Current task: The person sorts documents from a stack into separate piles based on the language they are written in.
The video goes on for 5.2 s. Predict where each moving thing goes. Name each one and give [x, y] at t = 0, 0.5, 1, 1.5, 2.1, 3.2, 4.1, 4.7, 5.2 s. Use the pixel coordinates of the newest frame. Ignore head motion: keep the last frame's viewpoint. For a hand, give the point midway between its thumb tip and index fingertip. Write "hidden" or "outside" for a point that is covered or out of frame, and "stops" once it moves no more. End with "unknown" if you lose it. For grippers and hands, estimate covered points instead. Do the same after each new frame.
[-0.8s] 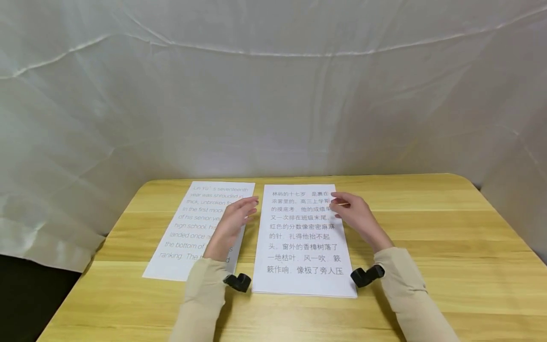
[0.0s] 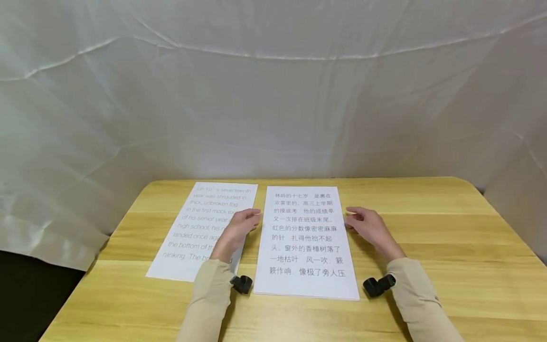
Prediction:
white sheet with Chinese text: [304, 237] [305, 237] [304, 237] [304, 235] [303, 235] [303, 227] [302, 227] [316, 234] [344, 233]
left hand: [263, 212] [262, 217] [265, 218] [266, 216] [269, 213] [264, 209] [264, 208] [275, 216] [301, 213]
right hand: [347, 213] [345, 219] [340, 218] [339, 218] [341, 214] [347, 207] [347, 208] [359, 214] [388, 211]

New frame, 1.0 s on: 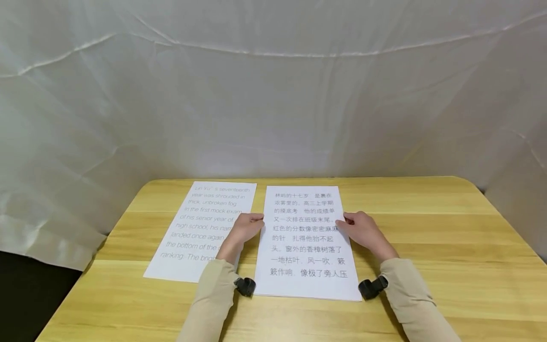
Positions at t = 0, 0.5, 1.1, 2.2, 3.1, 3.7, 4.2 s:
white sheet with Chinese text: [305, 237] [305, 236] [304, 235] [304, 227] [304, 227] [317, 235] [346, 233]
left hand: [265, 218] [266, 215] [269, 213] [264, 209] [264, 207] [275, 216] [302, 213]
right hand: [341, 218] [340, 218] [342, 214] [348, 207] [348, 208] [361, 214] [390, 211]

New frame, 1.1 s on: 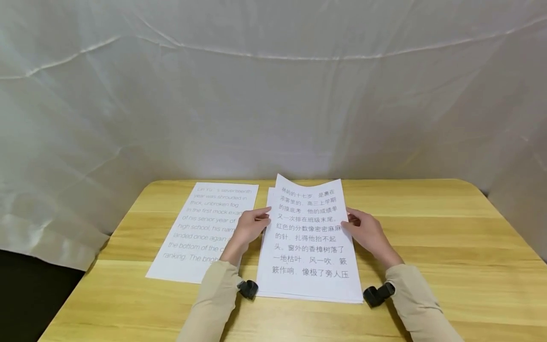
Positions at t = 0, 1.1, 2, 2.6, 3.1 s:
white sheet with Chinese text: [308, 237] [308, 228] [307, 228] [321, 236] [350, 234]
left hand: [272, 214] [267, 210] [267, 208] [278, 216] [306, 214]
right hand: [346, 215] [352, 209] [352, 209] [365, 216] [395, 213]

